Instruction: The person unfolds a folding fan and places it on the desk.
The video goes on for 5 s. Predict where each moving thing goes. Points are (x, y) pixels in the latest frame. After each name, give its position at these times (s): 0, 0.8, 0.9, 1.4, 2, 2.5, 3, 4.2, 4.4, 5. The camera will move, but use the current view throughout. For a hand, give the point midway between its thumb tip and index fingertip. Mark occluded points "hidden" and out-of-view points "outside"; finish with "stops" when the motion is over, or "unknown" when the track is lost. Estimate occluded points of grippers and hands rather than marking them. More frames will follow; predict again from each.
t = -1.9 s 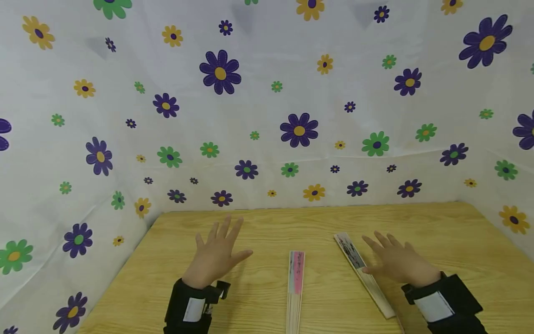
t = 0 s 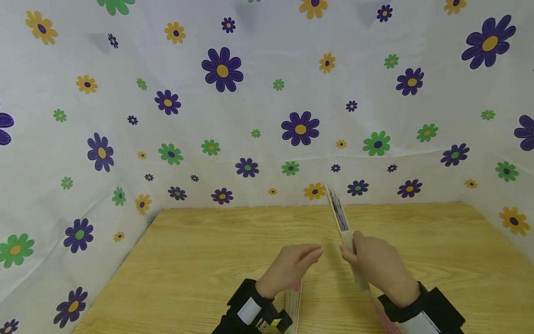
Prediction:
folding fan with bird and blossom print: (348, 241) (326, 239) (329, 244) (329, 247) (329, 240) (328, 236) (327, 233) (328, 225) (327, 222) (328, 219)
left hand: (310, 243) (312, 239) (314, 242) (314, 246) (311, 249) (309, 249) (309, 247) (303, 241) (301, 240) (299, 239)
right hand: (335, 245) (317, 244) (315, 242) (316, 246) (323, 246) (324, 243) (327, 240) (335, 235) (336, 236) (339, 233)

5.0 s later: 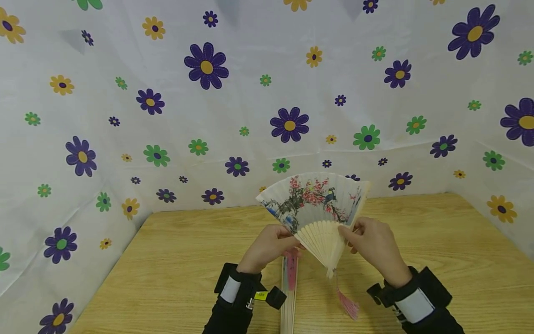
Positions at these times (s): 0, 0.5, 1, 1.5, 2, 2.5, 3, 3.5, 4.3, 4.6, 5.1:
folding fan with bird and blossom print: (320, 216) (320, 212) (319, 209) (319, 207) (319, 202) (319, 199) (319, 195) (319, 191) (313, 187) (312, 186) (311, 182)
left hand: (291, 237) (289, 234) (288, 231) (286, 230) (285, 228) (282, 227) (283, 225) (278, 221) (270, 215) (268, 213) (265, 210)
right hand: (331, 230) (334, 228) (337, 226) (338, 225) (340, 223) (342, 223) (344, 220) (343, 213) stops

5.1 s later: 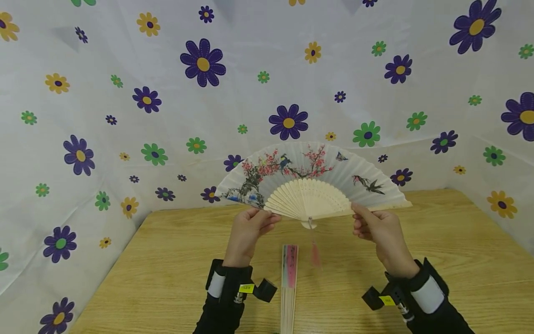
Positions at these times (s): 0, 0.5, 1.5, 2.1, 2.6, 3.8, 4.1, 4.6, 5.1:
folding fan with bird and blossom print: (310, 180) (346, 183) (399, 239) stops
pink and white folding fan: (289, 289) (289, 289) (289, 289) (289, 289) (288, 302) (306, 243) (312, 239) (310, 234) (311, 230)
left hand: (264, 209) (302, 214) (333, 240) (249, 220) (253, 222) (290, 226) (293, 229) (292, 228) (291, 233)
right hand: (339, 209) (377, 203) (439, 232) (279, 280) (276, 290) (289, 239) (296, 237) (302, 235) (306, 235)

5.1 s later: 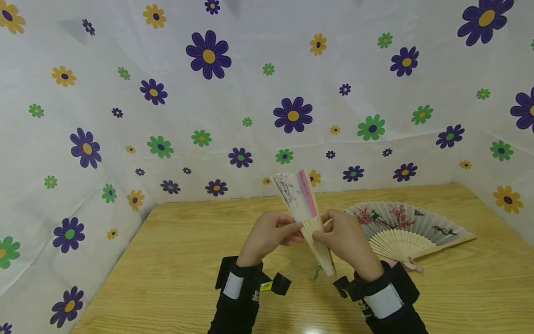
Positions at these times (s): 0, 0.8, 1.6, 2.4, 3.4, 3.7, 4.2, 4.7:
pink and white folding fan: (308, 217) (307, 214) (307, 209) (309, 205) (307, 201) (307, 199) stops
left hand: (292, 223) (289, 223) (285, 221) (282, 219) (276, 216) (274, 215) (273, 215) (268, 212)
right hand: (306, 225) (310, 223) (314, 221) (317, 222) (318, 220) (320, 220) stops

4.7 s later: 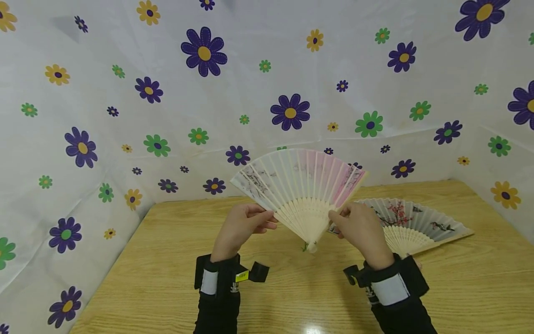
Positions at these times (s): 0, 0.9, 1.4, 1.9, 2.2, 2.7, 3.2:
pink and white folding fan: (302, 193) (301, 188) (299, 184) (292, 184) (290, 184) (265, 182) (245, 214)
left hand: (265, 211) (259, 207) (253, 204) (248, 202) (243, 202) (217, 204) (205, 228)
right hand: (321, 216) (327, 206) (337, 199) (330, 197) (330, 197) (325, 200) (301, 230)

